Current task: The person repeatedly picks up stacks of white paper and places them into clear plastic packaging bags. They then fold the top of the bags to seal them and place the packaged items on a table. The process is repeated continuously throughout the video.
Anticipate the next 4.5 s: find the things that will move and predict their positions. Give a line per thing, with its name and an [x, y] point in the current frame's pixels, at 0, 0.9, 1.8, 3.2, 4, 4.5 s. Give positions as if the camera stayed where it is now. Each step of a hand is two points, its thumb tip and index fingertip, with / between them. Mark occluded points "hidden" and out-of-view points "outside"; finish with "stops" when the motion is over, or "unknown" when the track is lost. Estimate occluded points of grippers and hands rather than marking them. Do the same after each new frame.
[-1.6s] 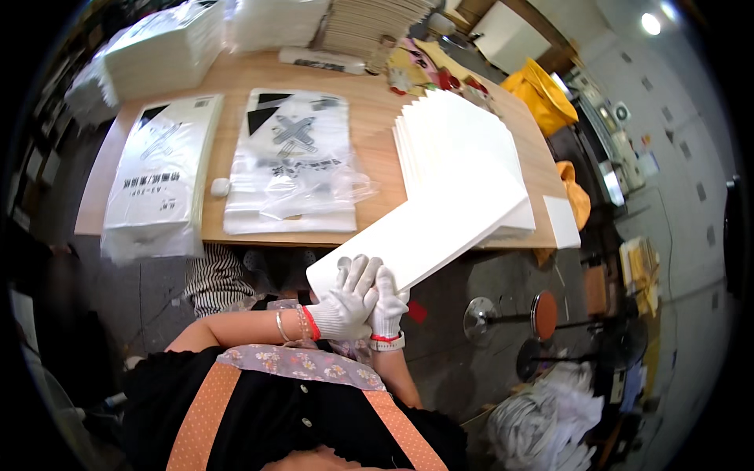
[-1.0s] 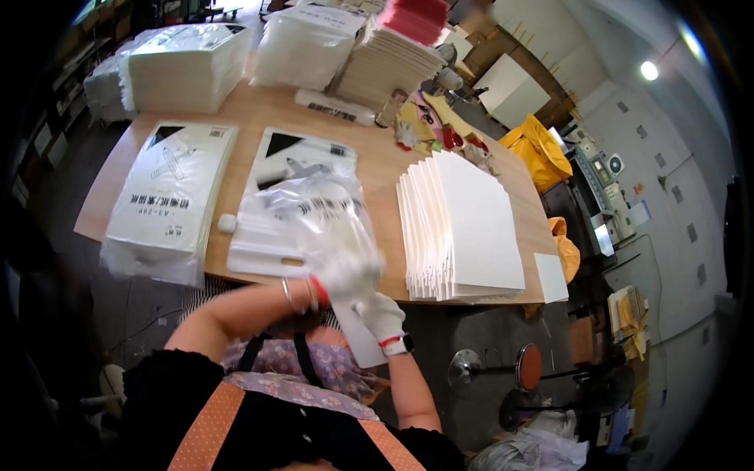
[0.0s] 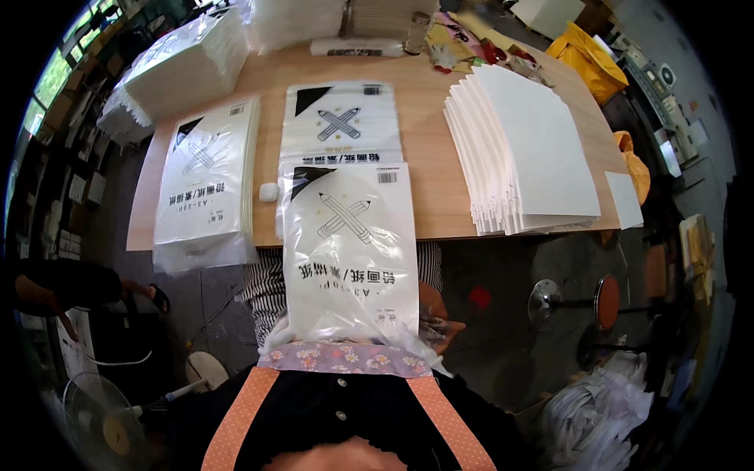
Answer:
white paper stack: [350, 257] [218, 145] [203, 178] stops
clear printed plastic bag: [350, 257] [213, 152] [201, 185] [208, 184] stops
white paper stack: [540, 147] [540, 147] [540, 147] [540, 147] [550, 145] [499, 193]
clear printed plastic bag: [341, 141] [341, 141] [341, 141] [330, 156] [342, 160] [342, 160]
left hand: [294, 321]/[296, 317] [155, 255]/[159, 253] [237, 191]/[230, 175] [311, 142]/[318, 147] [311, 179]/[300, 150] [452, 213]/[457, 219]
right hand: [388, 341]/[383, 317] [285, 216]/[282, 211] [383, 276]/[378, 274] [390, 190]/[402, 182] [515, 208]/[535, 179] [462, 278]/[462, 261]

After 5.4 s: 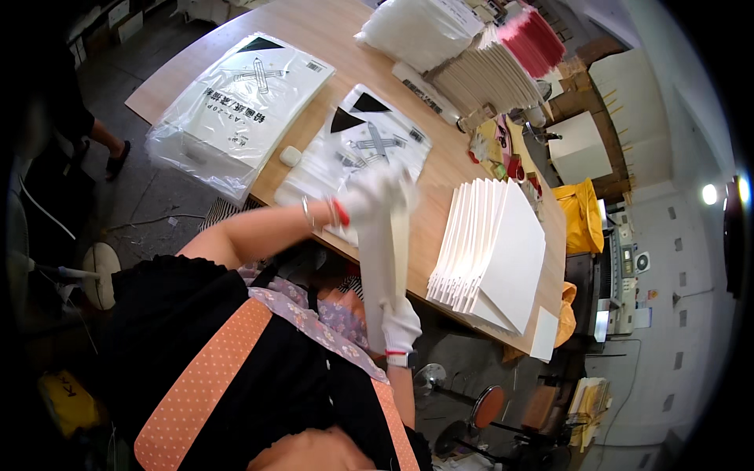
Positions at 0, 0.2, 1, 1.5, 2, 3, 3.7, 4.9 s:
white paper stack: [384, 265] [385, 240] [330, 251] [352, 219] [260, 92] [247, 104] stops
clear printed plastic bag: [371, 159] [389, 186] [330, 252] [347, 220] [253, 96] [241, 110] stops
clear printed plastic bag: hidden [355, 155] [355, 155] [355, 155] [355, 155] [355, 155] [355, 155] [364, 174]
left hand: [401, 201]/[407, 183] [398, 280]/[406, 272] [252, 287]/[258, 281] [300, 249]/[303, 244] [182, 124]/[188, 117] unknown
right hand: [388, 303]/[395, 291] [384, 279]/[401, 268] [353, 330]/[371, 308] [390, 307]/[381, 296] [272, 194]/[270, 189] [344, 227]/[338, 223] [347, 272]/[343, 270] [386, 226]/[399, 220]

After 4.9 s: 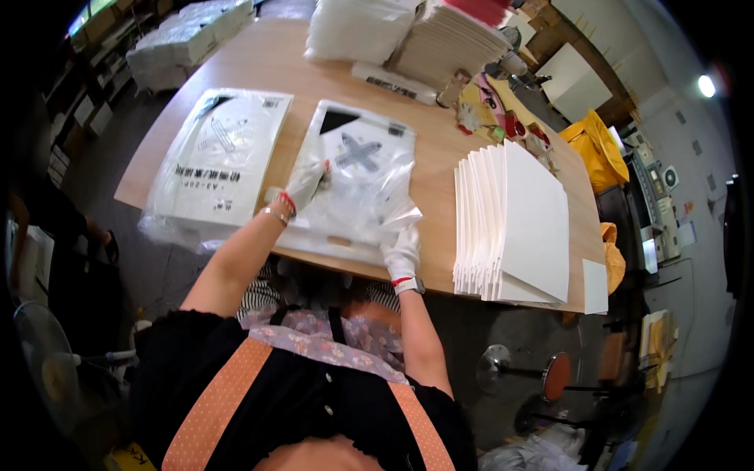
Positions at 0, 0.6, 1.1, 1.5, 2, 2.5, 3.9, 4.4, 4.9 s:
white paper stack: [536, 218] [536, 218] [540, 223] [473, 278] [454, 251] [396, 261] [343, 229] [215, 162] [223, 155]
clear printed plastic bag: [353, 188] [357, 187] [354, 185] [354, 185] [344, 182] [388, 200] [347, 231] [216, 170] [221, 163]
left hand: [327, 166]/[330, 171] [335, 162]/[335, 132] [408, 276]/[413, 268] [423, 281]/[430, 275] [365, 203]/[369, 170] [416, 258]/[420, 244] [291, 268]/[291, 267] [151, 207]/[152, 200] [164, 209]/[152, 201]
right hand: [390, 233]/[401, 223] [421, 247]/[423, 234] [531, 251]/[536, 244] [496, 327]/[492, 310] [429, 291]/[439, 278] [403, 279]/[414, 272] [388, 297]/[385, 289] [258, 233]/[266, 214] [251, 238]/[257, 221]

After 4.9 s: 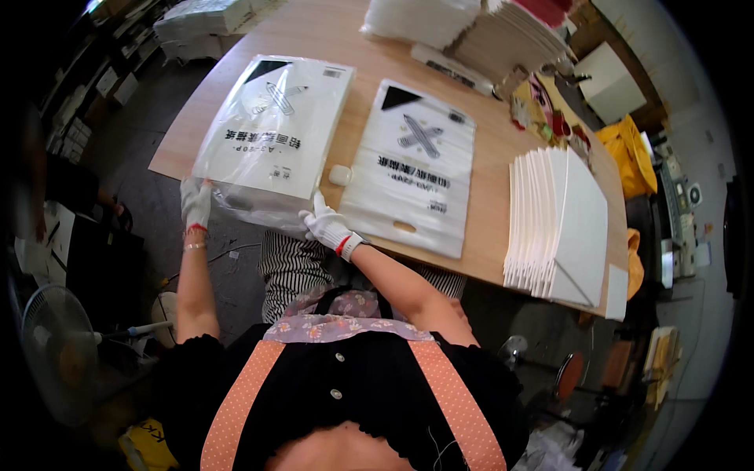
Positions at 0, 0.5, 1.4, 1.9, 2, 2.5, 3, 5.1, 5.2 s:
white paper stack: [582, 226] [582, 226] [582, 226] [582, 226] [582, 226] [587, 239] [529, 274] [405, 230] [413, 228]
clear printed plastic bag: [412, 165] [412, 165] [425, 167] [434, 170] [427, 175] [427, 175] [427, 175] [404, 229] [410, 230]
left hand: [205, 186]/[189, 177] [389, 244]/[387, 234] [401, 137]/[404, 144] [427, 158]/[433, 133] [418, 160]/[423, 131] [518, 252]/[522, 259] [472, 301]/[489, 275] [357, 271]/[362, 272] [359, 267]/[363, 268]
right hand: [307, 219]/[312, 201] [389, 289]/[388, 292] [447, 209]/[456, 201] [433, 221]/[430, 208] [498, 233]/[504, 215] [565, 253]/[563, 251] [522, 311]/[510, 290] [444, 296]/[436, 289] [436, 289]/[429, 281]

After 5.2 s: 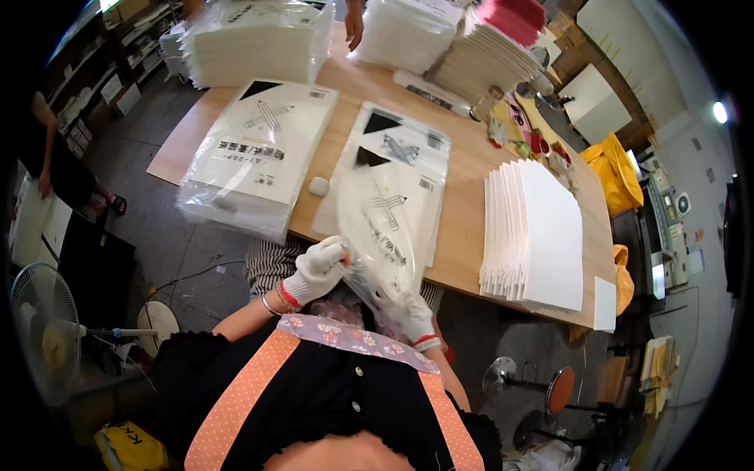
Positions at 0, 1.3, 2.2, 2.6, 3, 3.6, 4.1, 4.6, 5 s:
white paper stack: [386, 235] [260, 153] stops
clear printed plastic bag: [384, 238] [256, 160] stops
white paper stack: [551, 235] [551, 235] [551, 235] [551, 235] [558, 239] [497, 276] [514, 265] [431, 255] [377, 245]
clear printed plastic bag: [398, 151] [393, 177] [396, 188] [399, 194] [399, 194] [399, 194] [394, 195] [420, 189] [391, 194]
left hand: [330, 263]/[333, 264] [382, 200]/[382, 194] [411, 180]/[406, 178] [391, 185]/[399, 151] [434, 270]/[445, 263] [439, 311]/[457, 280] [401, 200]/[404, 182] [458, 267]/[472, 265] [338, 216]/[341, 210]
right hand: [411, 298]/[404, 290] [380, 295]/[382, 300] [396, 211]/[401, 200] [472, 272]/[487, 256] [540, 288]/[548, 279] [493, 318]/[482, 299] [477, 309]/[482, 298] [435, 281]/[444, 270] [440, 250]/[446, 244]

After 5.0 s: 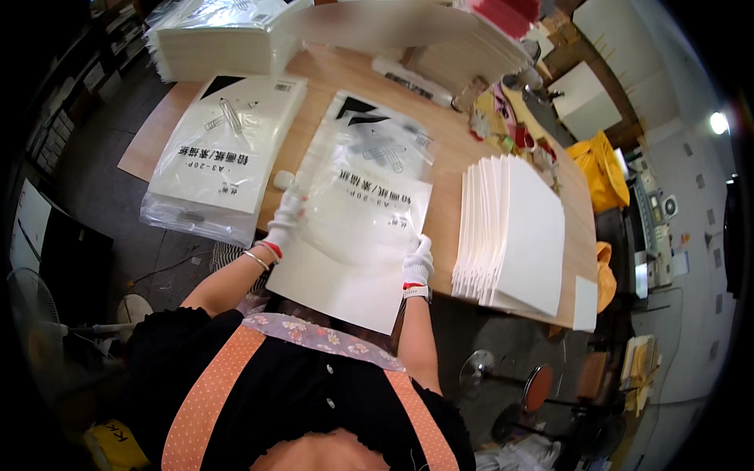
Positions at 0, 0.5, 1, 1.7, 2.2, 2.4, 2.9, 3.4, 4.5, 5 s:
white paper stack: [348, 241] [344, 258] [366, 225] [232, 140] stops
clear printed plastic bag: [365, 188] [342, 260] [365, 230] [228, 149] stops
clear printed plastic bag: [353, 156] [353, 156] [353, 156] [353, 156] [353, 156] [353, 156] [353, 156] [361, 179] [375, 175] [392, 190]
left hand: [308, 211]/[312, 205] [271, 293]/[277, 289] [309, 270]/[309, 270] [149, 192]/[145, 184] [221, 261]/[216, 253] [231, 232]/[224, 227] [231, 266]/[231, 254] [344, 233]/[343, 226] [384, 157]/[393, 141] [377, 236]/[394, 228]
right hand: [414, 248]/[421, 243] [381, 330]/[385, 341] [382, 297]/[377, 290] [256, 221]/[275, 207] [341, 296]/[339, 293] [394, 304]/[400, 299] [399, 320]/[400, 323] [384, 296]/[389, 290] [356, 214]/[362, 199] [516, 278]/[532, 265]

